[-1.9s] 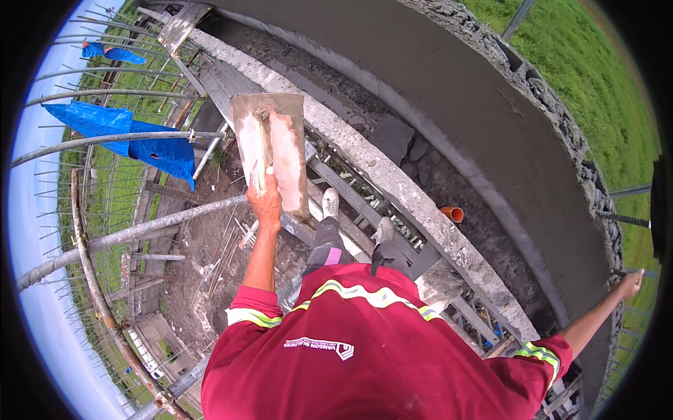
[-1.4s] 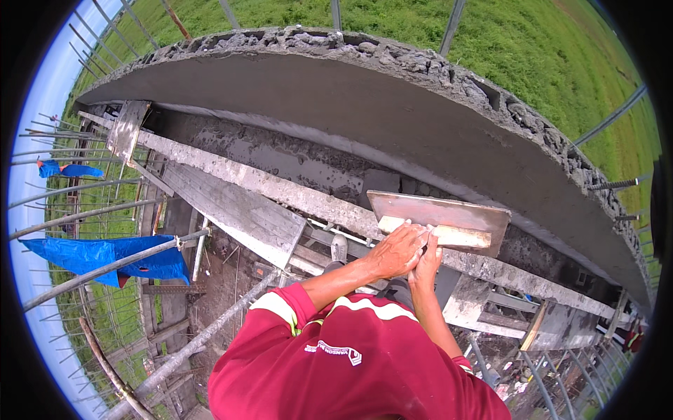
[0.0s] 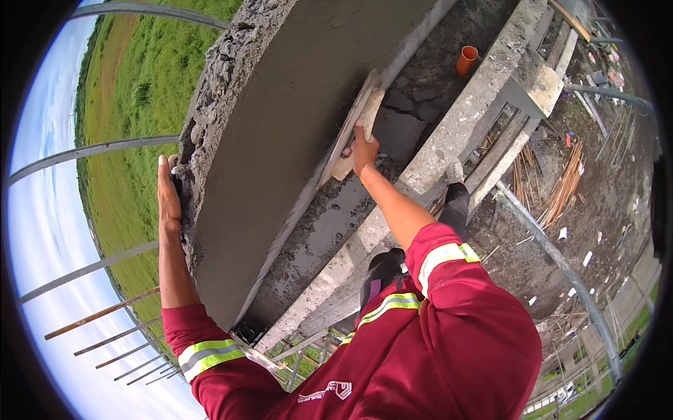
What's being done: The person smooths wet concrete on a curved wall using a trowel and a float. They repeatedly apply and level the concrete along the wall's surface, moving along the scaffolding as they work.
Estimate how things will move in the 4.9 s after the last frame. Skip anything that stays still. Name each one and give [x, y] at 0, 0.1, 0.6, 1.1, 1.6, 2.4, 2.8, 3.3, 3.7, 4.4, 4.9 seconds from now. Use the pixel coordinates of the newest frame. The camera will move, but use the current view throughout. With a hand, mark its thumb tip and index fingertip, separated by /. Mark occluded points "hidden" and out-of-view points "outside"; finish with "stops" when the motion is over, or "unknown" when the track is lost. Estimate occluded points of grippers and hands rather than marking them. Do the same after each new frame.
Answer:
rectangular plastering trowel with wooden handle: [352, 128] [347, 127] [339, 123] [332, 115] [311, 125] [281, 109] [369, 16] [312, 96] [356, 31] [368, 13] [297, 97]
left hand: [159, 160]/[176, 157] [159, 159]/[174, 154] [151, 170]/[165, 164] [151, 164]/[155, 155] [153, 164]/[168, 155] [164, 159]/[180, 155] [165, 160]/[175, 155] [158, 159]/[168, 154] [164, 159]/[175, 155] [160, 164]/[167, 156] [160, 162]/[162, 155]
right hand: [358, 121]/[353, 135] [352, 123]/[346, 132] [343, 121]/[338, 129] [336, 112]/[335, 116] [314, 130]/[320, 125] [290, 128]/[306, 112] [380, 2]/[380, 15] [319, 103]/[323, 99] [364, 27]/[366, 33] outside/[382, 10] [307, 111]/[314, 104]

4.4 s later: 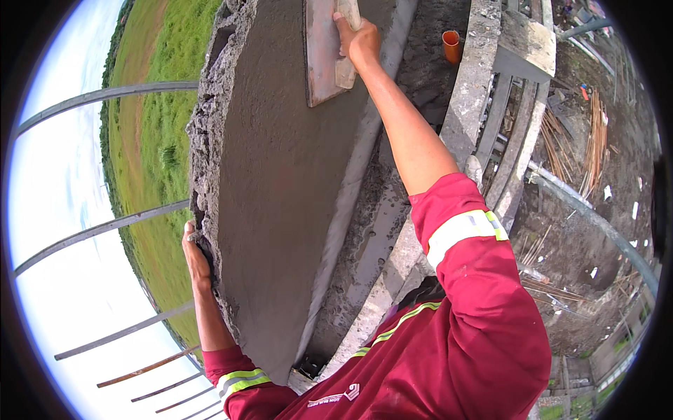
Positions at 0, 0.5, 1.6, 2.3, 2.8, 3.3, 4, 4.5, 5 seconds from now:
rectangular plastering trowel with wooden handle: [330, 37] [290, 142] [341, 54] [262, 92] [313, 120] outside [322, 118] [380, 82] [387, 45]
left hand: [185, 229]/[192, 220] [183, 228]/[186, 220] [181, 229]/[189, 221] [182, 228]/[187, 220] [186, 225]/[195, 219] [191, 231]/[197, 228] [189, 224]/[203, 219] [185, 52]/[191, 50] [210, 44]/[208, 54]
right hand: [335, 15]/[342, 28] [302, 154]/[311, 143] [347, 43]/[351, 52] [279, 110]/[301, 85] [321, 126]/[324, 123] outside [328, 116]/[328, 124] [386, 80]/[381, 87] [393, 40]/[392, 51]

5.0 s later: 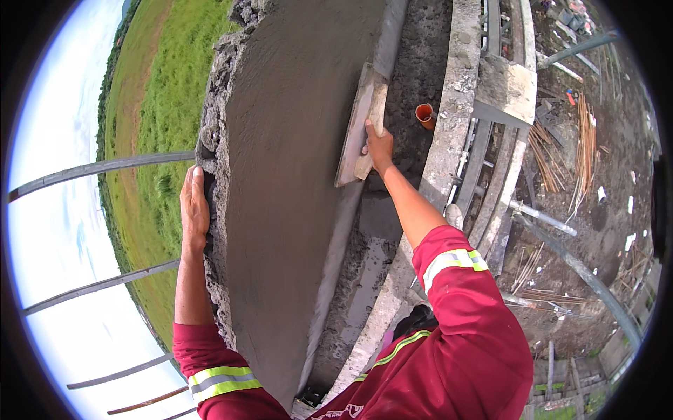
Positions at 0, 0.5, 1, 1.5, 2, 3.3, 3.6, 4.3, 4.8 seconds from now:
rectangular plastering trowel with wooden handle: [362, 125] [346, 96] [286, 88] [344, 57] [274, 157] [282, 198] [274, 112] [337, 122] [260, 214]
right hand: [367, 121]/[367, 130] [352, 89]/[352, 100] [295, 93]/[303, 93] [348, 46]/[351, 57] [289, 164]/[301, 147] [292, 203]/[296, 196] [283, 113]/[293, 106] [342, 116]/[341, 125] [277, 238]/[287, 209]

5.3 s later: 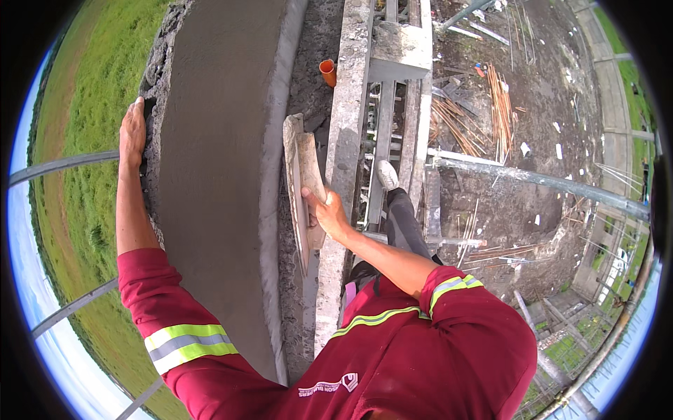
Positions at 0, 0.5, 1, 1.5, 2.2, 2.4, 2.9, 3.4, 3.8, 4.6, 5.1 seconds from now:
rectangular plastering trowel with wooden handle: [302, 191] [371, 76] [379, 38] [325, 56] [272, 39] [271, 38] [268, 1] outside outside outside outside
left hand: [139, 98]/[138, 101] [138, 112]/[142, 119] [136, 119]/[137, 127] [136, 114]/[143, 125] [141, 51]/[142, 71] [135, 61]/[132, 85] [143, 58]/[147, 74] unknown
right hand: [304, 189]/[302, 195] [377, 70]/[363, 75] [385, 30]/[369, 38] [329, 49]/[327, 63] [277, 32]/[275, 44] [275, 30]/[274, 40] outside/[272, 3] outside/[250, 2] outside outside outside

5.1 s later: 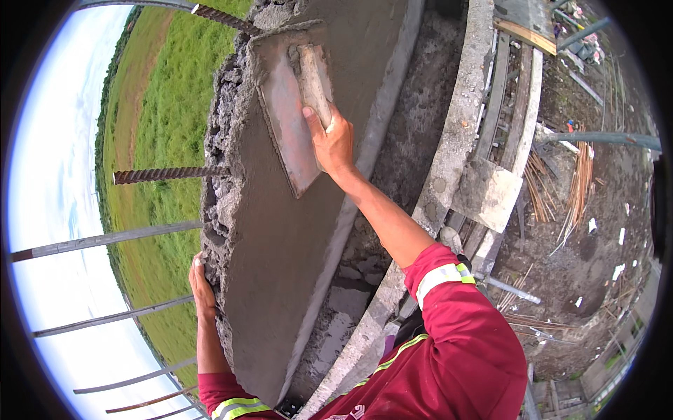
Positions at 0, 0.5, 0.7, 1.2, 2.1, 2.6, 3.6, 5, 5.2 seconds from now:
rectangular plastering trowel with wooden handle: [296, 105] [362, 56] [363, 90] [320, 177] [339, 134] [265, 226] [356, 96] [421, 211] [492, 181]
left hand: [198, 262]/[203, 254] [198, 264]/[204, 254] [196, 263]/[200, 255] [195, 261]/[199, 252] [197, 256]/[204, 248] [199, 244]/[204, 232] [198, 259]/[205, 252] [210, 146]/[194, 113] outside
right hand: [304, 108]/[316, 107] [370, 41]/[372, 55] [369, 81]/[371, 92] [323, 176]/[325, 177] [348, 128]/[346, 136] [273, 239]/[284, 217] [365, 89]/[363, 96] [433, 217]/[422, 224] [501, 181]/[484, 177]

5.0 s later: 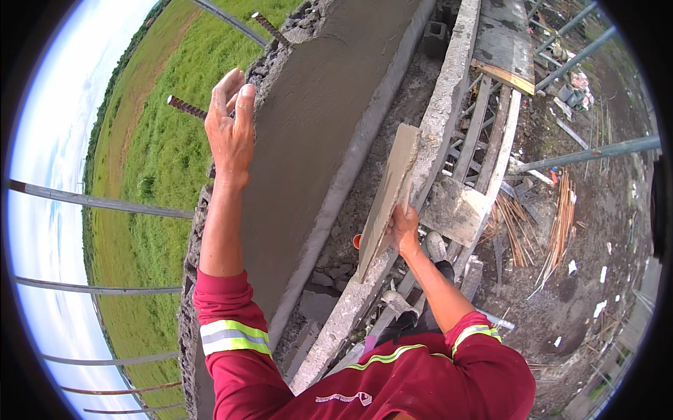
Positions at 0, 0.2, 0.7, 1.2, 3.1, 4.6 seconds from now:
rectangular plastering trowel with wooden handle: [389, 197] [451, 175] [562, 141] [516, 118] [321, 76] [371, 77]
left hand: [246, 98]/[237, 81] [261, 3]/[256, 11] [247, 10]/[250, 23] [257, 9]/[262, 24] [248, 9]/[250, 29] [242, 13]/[246, 33]
right hand: [398, 201]/[389, 210] [457, 174]/[444, 174] [569, 140]/[558, 134] [524, 116]/[513, 114] [329, 79]/[339, 75] [376, 72]/[375, 79]

